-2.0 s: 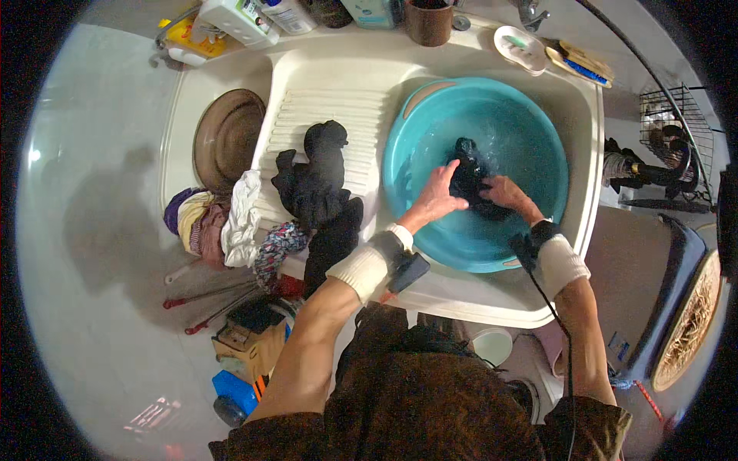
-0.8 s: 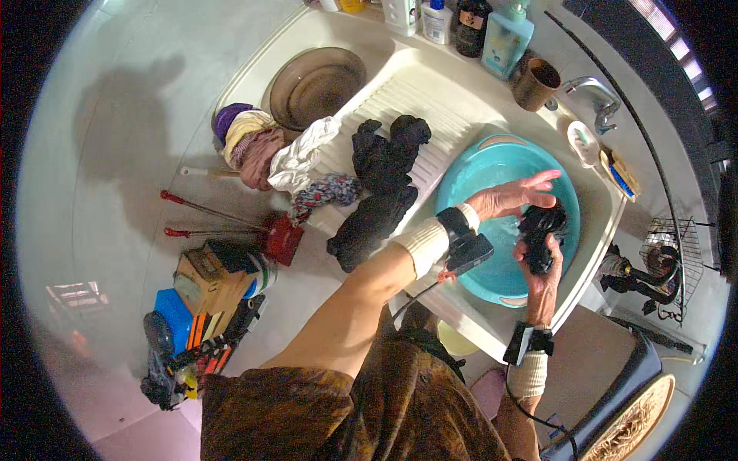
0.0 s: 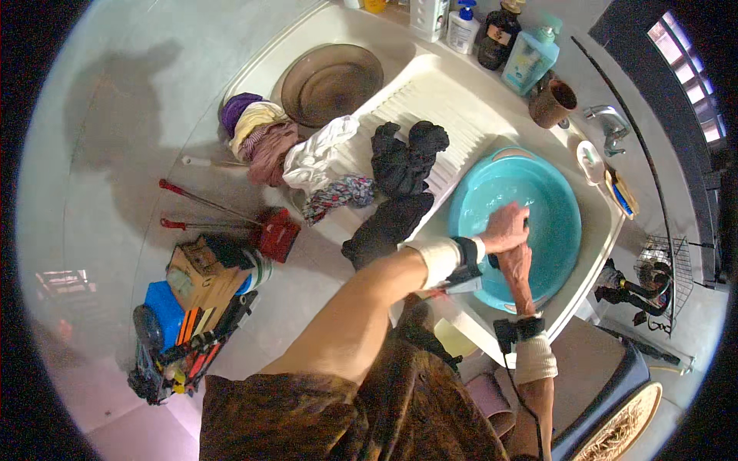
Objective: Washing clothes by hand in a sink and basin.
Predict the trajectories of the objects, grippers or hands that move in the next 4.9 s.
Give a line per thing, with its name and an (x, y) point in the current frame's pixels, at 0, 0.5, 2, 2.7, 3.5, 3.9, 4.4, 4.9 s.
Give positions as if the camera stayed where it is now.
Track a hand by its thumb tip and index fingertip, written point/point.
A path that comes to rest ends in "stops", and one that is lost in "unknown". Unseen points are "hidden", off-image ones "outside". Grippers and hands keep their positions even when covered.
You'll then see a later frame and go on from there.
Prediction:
small black garment: (500, 254) (355, 122) (353, 178) stops
grey and red patterned garment: (339, 195) (339, 195) (500, 215) (504, 234) (496, 212) (519, 204) (467, 242) (500, 217)
left hand: (526, 227)/(522, 219) (369, 99)/(357, 93) (500, 203)/(508, 210) (503, 208)/(492, 210) (505, 191)/(510, 203) (520, 192)/(516, 196) (504, 214)/(492, 198) (510, 211)/(511, 208)
right hand: (493, 243)/(508, 236) (365, 194)/(361, 178) (515, 226)/(520, 221) (512, 243)/(516, 240) (489, 200)/(493, 200) (543, 224)/(547, 217) (494, 250)/(496, 239) (497, 198)/(501, 200)

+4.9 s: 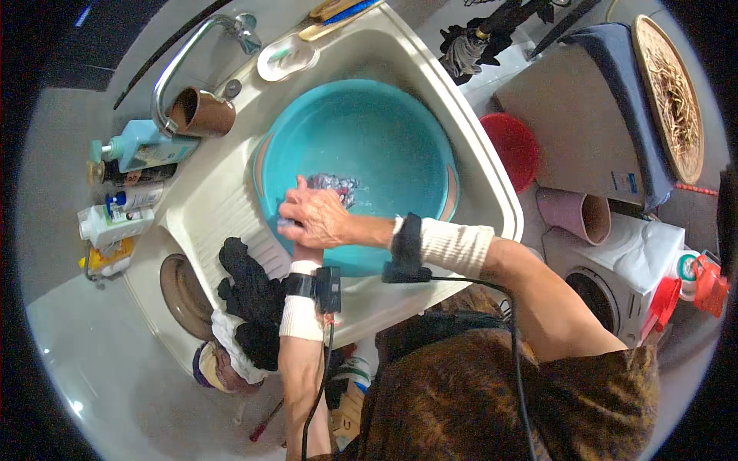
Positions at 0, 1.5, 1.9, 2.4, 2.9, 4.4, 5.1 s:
grey and red patterned garment: (332, 190) (293, 199) (319, 222) (356, 233) (356, 225) (334, 226) (351, 234)
left hand: (324, 184)/(327, 171) (239, 191)/(246, 194) (258, 189)/(287, 173) (282, 213)/(304, 210) (297, 208)/(313, 202) (284, 276)/(267, 265) (261, 230)/(285, 216)
right hand: (289, 227)/(295, 216) (340, 172)/(334, 164) (287, 192)/(298, 189) (285, 234)/(296, 225) (312, 183)/(322, 170) (390, 186)/(391, 151) (265, 261)/(281, 242)

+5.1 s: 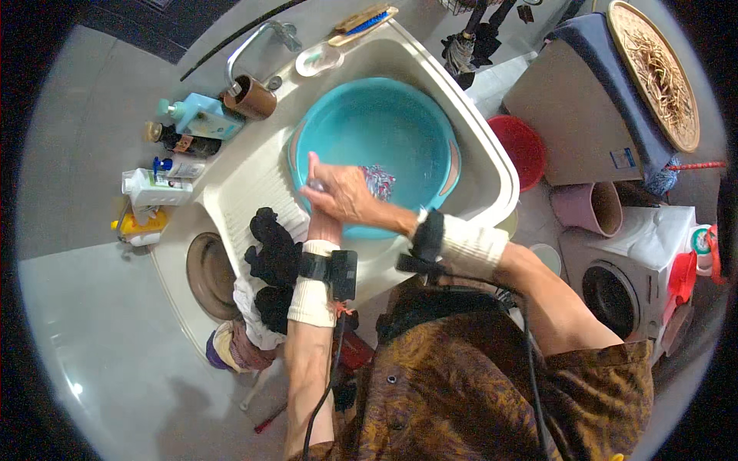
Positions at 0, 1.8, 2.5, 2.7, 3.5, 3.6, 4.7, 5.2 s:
grey and red patterned garment: (369, 182) (351, 183) (362, 173) (373, 175) (348, 144) (349, 149) (346, 169) (345, 171)
left hand: (297, 178)/(318, 167) (334, 159)/(342, 153) (339, 195)/(323, 187) (361, 188)/(340, 171) (319, 154)/(327, 128) (318, 150)/(329, 128) (356, 150)/(348, 141) (352, 152)/(343, 157)
right hand: (298, 196)/(312, 185) (332, 162)/(335, 156) (386, 160)/(384, 154) (391, 162)/(394, 162) (388, 122)/(382, 142) (383, 130)/(367, 153) (353, 199)/(363, 187) (354, 184)/(357, 166)

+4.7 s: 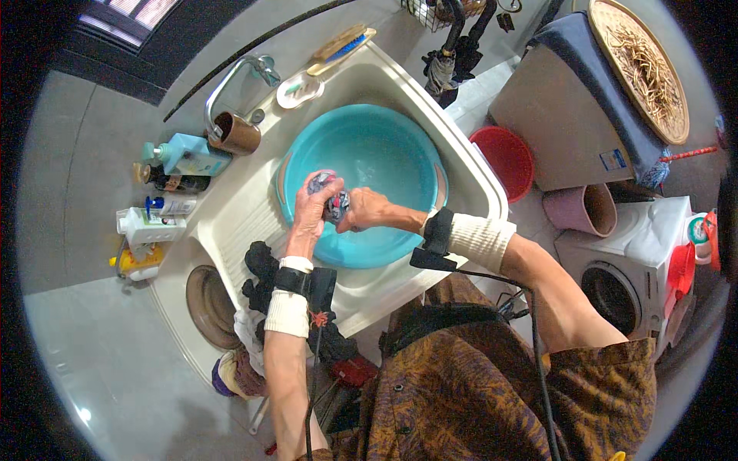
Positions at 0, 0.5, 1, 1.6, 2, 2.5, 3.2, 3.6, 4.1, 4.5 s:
grey and red patterned garment: (332, 201) (331, 202) (343, 192) (301, 235) (277, 261) (251, 290) (295, 331) stops
large black garment: (261, 274) (261, 274) (261, 274) (261, 274) (261, 274) (261, 274) (260, 284) (254, 265) (244, 226) (269, 259)
left hand: (339, 183)/(331, 173) (336, 184)/(328, 189) (313, 183)/(335, 177) (368, 198)/(378, 205) (390, 224)/(383, 226) (232, 292)/(241, 286) (308, 342)/(294, 337) (247, 291)/(232, 282) (203, 264)/(199, 261) (266, 269)/(260, 262)
right hand: (341, 231)/(350, 218) (341, 215)/(343, 196) (330, 179)/(336, 173) (364, 266)/(348, 260) (354, 270)/(347, 269) (288, 279)/(288, 249) (273, 281)/(262, 269) (246, 252)/(229, 243) (284, 181)/(265, 171) (274, 253)/(251, 232)

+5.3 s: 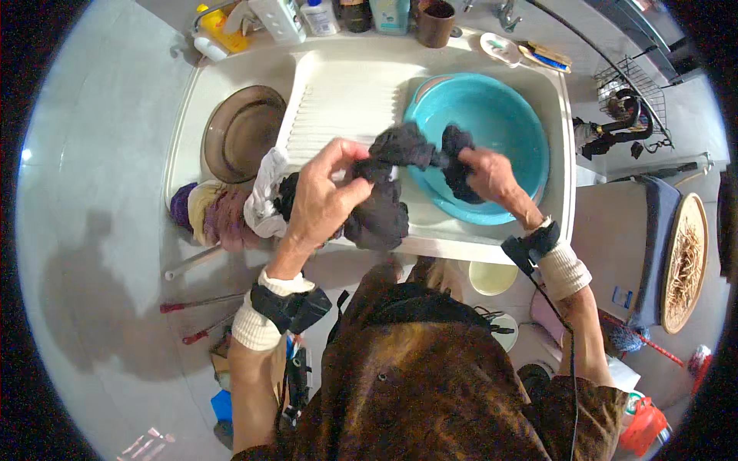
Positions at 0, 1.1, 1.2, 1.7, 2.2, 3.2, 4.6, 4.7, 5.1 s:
large black garment: (406, 152) (453, 141) (451, 143) (452, 146) (465, 125) (455, 131) (458, 125) (454, 120) (488, 94)
left hand: (367, 182)/(364, 164) (447, 145)/(435, 135) (436, 137)/(422, 130) (433, 126)/(421, 127) (430, 115)/(443, 112) (428, 143)/(438, 134) (436, 104)/(444, 114) (432, 101)/(442, 108) (460, 87)/(457, 88)
right hand: (473, 178)/(461, 164) (466, 163)/(466, 157) (459, 150)/(461, 150) (464, 150)/(461, 146) (435, 112)/(437, 119) (433, 119)/(436, 121) (436, 119)/(446, 109) (435, 109)/(445, 103) (508, 119)/(515, 114)

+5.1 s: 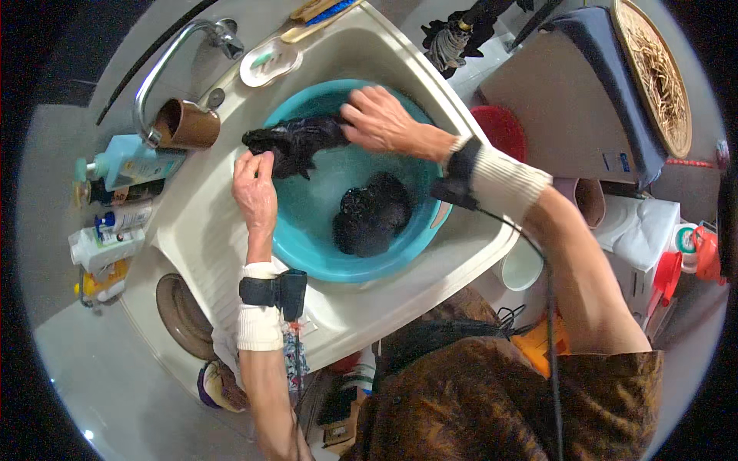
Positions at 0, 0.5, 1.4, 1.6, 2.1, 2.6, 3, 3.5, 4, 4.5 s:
large black garment: (297, 141) (319, 192) (309, 185) (321, 175) (336, 177) (328, 183) (317, 187) (322, 189) (333, 174) (224, 158)
left hand: (268, 159)/(271, 158) (315, 191)/(306, 185) (299, 177)/(315, 169) (278, 176)/(283, 168) (314, 179)/(306, 185) (300, 170)/(311, 164) (300, 191)/(299, 194) (295, 167)/(308, 161) (289, 198)/(287, 202) (120, 223)/(122, 234)
right hand: (349, 129)/(352, 116) (315, 203)/(314, 192) (279, 225)/(287, 216) (357, 140)/(360, 131) (343, 156)/(344, 153) (321, 161)/(318, 153) (349, 160)/(343, 153) (302, 170)/(298, 161) (344, 129)/(346, 127) (269, 12)/(273, 11)

